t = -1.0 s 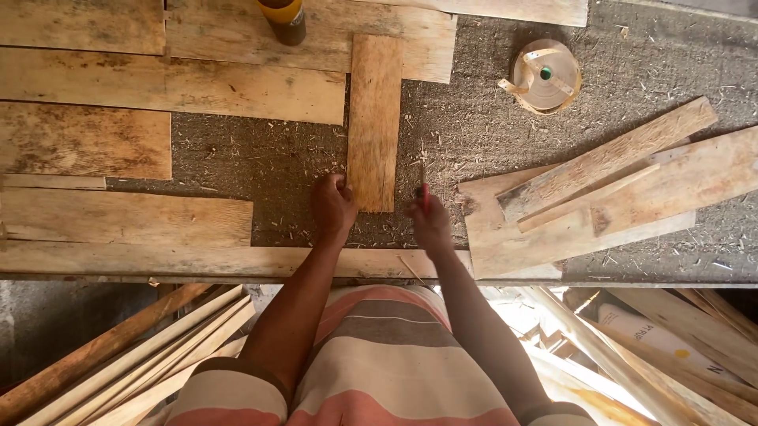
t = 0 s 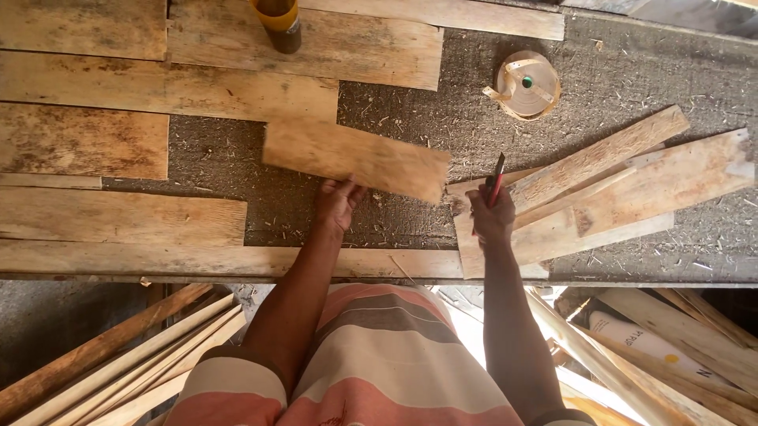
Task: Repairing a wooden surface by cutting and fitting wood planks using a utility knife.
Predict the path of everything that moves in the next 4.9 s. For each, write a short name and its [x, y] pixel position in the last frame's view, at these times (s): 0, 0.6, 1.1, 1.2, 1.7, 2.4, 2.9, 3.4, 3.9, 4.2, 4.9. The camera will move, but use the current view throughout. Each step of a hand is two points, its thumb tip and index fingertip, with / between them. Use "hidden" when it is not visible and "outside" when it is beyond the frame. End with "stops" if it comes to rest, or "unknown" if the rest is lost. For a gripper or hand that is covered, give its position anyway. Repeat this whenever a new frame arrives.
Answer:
short wide wooden plank: [355, 159] [335, 133] [337, 130] [337, 129] [334, 135] stops
red utility knife: [496, 183] [446, 196] [484, 194] [507, 191] [528, 193] [554, 207] [549, 207] [566, 209] [529, 164] [530, 165] [550, 187]
long narrow wooden plank: [596, 160] [596, 160] [596, 160] [596, 160] [596, 160] [596, 160] [596, 160] [596, 160] [596, 160] [584, 153] [568, 139]
left hand: [356, 175]/[356, 173] [338, 154]/[337, 155] [342, 155]/[340, 158] [343, 156]/[341, 159] [300, 158]/[299, 162] [260, 160]/[249, 159] [283, 187]/[276, 183] [308, 200]/[306, 200] [307, 220]/[303, 217] [301, 230]/[297, 227] [345, 192]/[338, 184]
right hand: [467, 194]/[476, 190] [433, 207]/[437, 204] [466, 200]/[478, 198] [483, 199]/[509, 194] [503, 194]/[545, 201] [530, 208]/[541, 210] [531, 203]/[547, 214] [538, 206]/[560, 211] [493, 168]/[553, 165] [496, 176]/[557, 168] [521, 201]/[562, 194]

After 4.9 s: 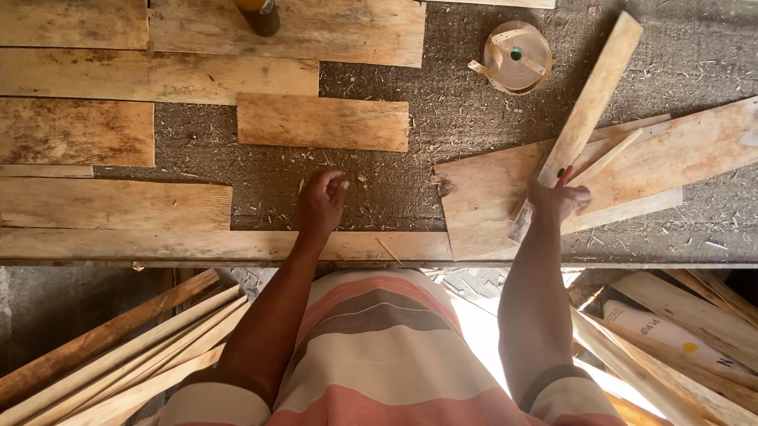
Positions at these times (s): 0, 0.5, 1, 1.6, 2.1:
red utility knife: [564, 178] [476, 223] [408, 208] [400, 203] [398, 205]
long narrow wooden plank: [577, 124] [480, 116] [394, 115] [390, 120] [391, 123]
left hand: [346, 183]/[339, 176] [372, 152]/[378, 139] [366, 148]/[379, 132] [366, 151]/[388, 127] [362, 149]/[389, 126]
right hand: [532, 193]/[576, 185] [451, 230]/[487, 218] [390, 229]/[429, 206] [379, 227]/[414, 193] [377, 226]/[414, 192]

